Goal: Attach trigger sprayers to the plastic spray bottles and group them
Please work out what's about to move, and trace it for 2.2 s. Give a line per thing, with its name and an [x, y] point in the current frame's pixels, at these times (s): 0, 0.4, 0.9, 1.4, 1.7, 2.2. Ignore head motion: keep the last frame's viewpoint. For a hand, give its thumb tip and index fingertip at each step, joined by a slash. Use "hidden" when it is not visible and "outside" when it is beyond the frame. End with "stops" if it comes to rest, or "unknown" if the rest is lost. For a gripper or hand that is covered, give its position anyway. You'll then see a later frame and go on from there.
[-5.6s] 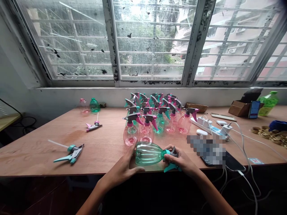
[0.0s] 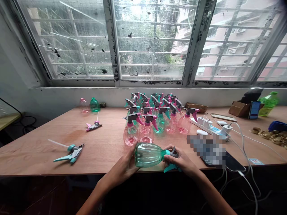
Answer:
left hand: [141, 165]/[136, 138] [142, 168]/[136, 139] [143, 170]/[137, 140] [144, 171]/[137, 139] [142, 167]/[136, 139] [143, 170]/[137, 139]

